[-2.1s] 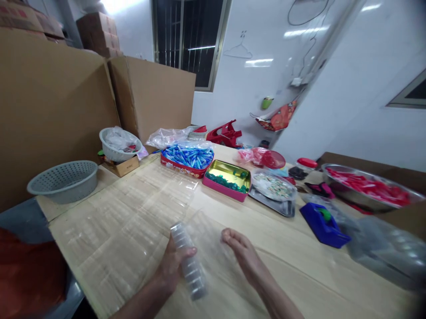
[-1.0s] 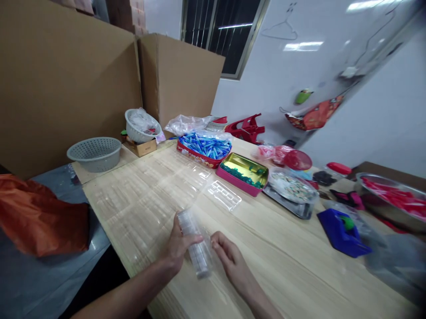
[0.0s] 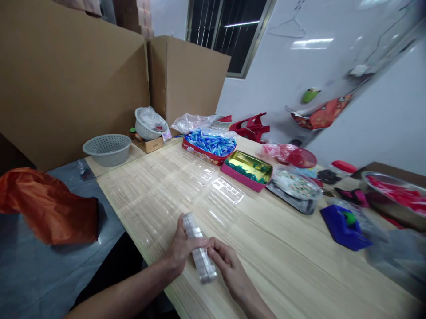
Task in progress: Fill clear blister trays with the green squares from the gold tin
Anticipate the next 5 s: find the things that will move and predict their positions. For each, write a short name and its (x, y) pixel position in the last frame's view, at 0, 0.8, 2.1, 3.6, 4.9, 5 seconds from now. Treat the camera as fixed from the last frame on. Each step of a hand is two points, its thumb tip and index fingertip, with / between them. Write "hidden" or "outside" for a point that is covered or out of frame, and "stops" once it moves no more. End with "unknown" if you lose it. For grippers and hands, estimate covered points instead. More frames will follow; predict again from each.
thin stack of clear blister trays: (200, 249) (182, 249) hidden (164, 296) (190, 270) (206, 268)
clear blister tray: hidden (208, 217) (193, 239) (193, 239) hidden hidden
left hand: (205, 241)/(194, 222) (190, 243)/(186, 224) unknown
right hand: (208, 245)/(209, 256) (215, 236)/(217, 211) (193, 258)/(198, 269) (176, 288)/(180, 303) (201, 293)/(200, 298) (219, 291)/(218, 301)

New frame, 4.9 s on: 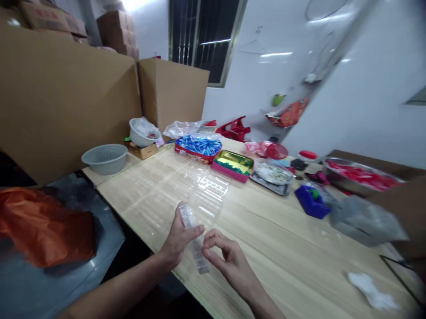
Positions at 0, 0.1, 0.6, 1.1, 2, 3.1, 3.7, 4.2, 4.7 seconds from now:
thin stack of clear blister trays: (194, 239) (207, 237) (234, 217) (234, 205) (237, 220) (238, 236) hidden hidden hidden
clear blister tray: hidden hidden hidden (247, 205) (260, 219) (260, 219) (260, 219) (260, 219) (251, 202)
clear blister tray: hidden hidden hidden hidden hidden hidden (262, 248) (250, 247) (251, 230)
left hand: (203, 225)/(191, 208) (217, 224)/(202, 204) (250, 215)/(225, 193) (244, 198)/(231, 187) (249, 211)/(233, 198) (248, 222)/(232, 217) (246, 246)/(224, 227) (233, 263)/(248, 243) (263, 272)/(275, 240)
right hand: (204, 247)/(204, 255) (217, 244)/(218, 255) (244, 219)/(241, 226) (257, 199)/(258, 207) (244, 217)/(246, 227) (253, 254)/(258, 257) (278, 252)/(275, 255) (264, 244)/(264, 239) (270, 220)/(261, 205)

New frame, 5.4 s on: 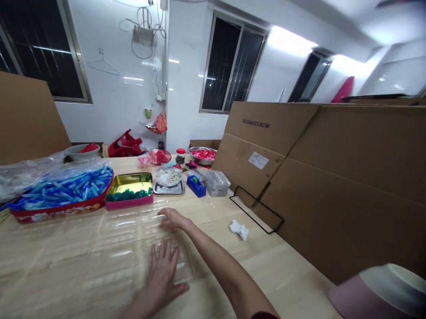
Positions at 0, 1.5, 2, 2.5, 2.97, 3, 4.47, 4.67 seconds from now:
clear blister tray: (166, 260) (156, 265) stops
left hand: (189, 288)/(179, 249) outside/(177, 273) outside/(185, 294) outside/(188, 311) outside outside outside outside
right hand: (163, 226)/(159, 215) outside outside outside outside outside unknown

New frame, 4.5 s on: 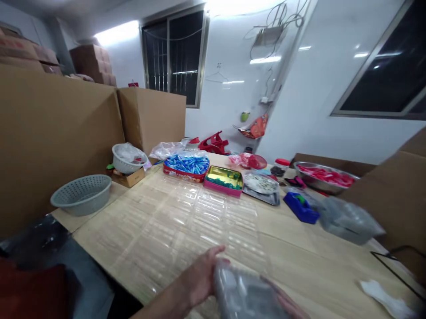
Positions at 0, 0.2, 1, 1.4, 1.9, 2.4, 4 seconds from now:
thick stack of clear blister trays: (248, 295) (249, 290) outside outside outside outside outside
clear blister tray: hidden hidden hidden hidden outside (251, 284) (253, 311)
left hand: (219, 260)/(229, 253) (235, 296)/(219, 240) (246, 282)/(240, 257) (247, 296)/(238, 263) outside/(224, 271) (225, 307)/(218, 278) outside

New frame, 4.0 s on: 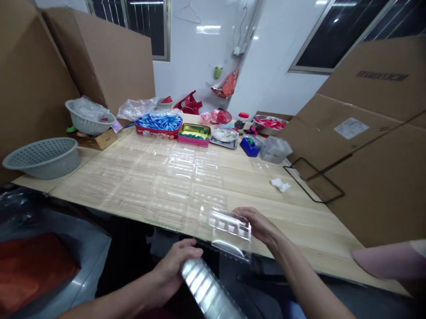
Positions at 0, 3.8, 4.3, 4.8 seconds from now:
thick stack of clear blister trays: (210, 294) hidden hidden (170, 228)
clear blister tray: (207, 159) (201, 152) (202, 156) (202, 156)
right hand: (234, 214)/(239, 218) (207, 151)/(211, 151) (222, 175)/(224, 173) (213, 173)/(215, 172)

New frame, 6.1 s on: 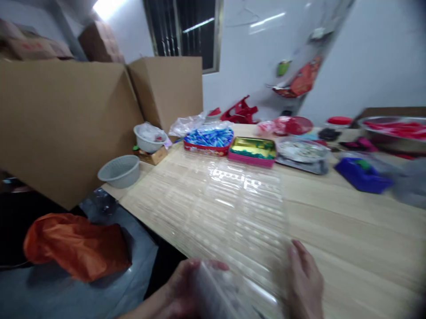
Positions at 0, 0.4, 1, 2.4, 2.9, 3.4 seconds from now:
thick stack of clear blister trays: (223, 295) (263, 275) (331, 259) (306, 213) (305, 217) (321, 227)
left hand: (200, 262)/(225, 269) (241, 250)/(243, 229) (324, 240)/(305, 210) (292, 202)/(281, 184) (292, 197)/(274, 183) (320, 216)/(291, 189)
right hand: (292, 247)/(291, 238) (303, 275)/(292, 271) (357, 264)/(356, 276) unknown

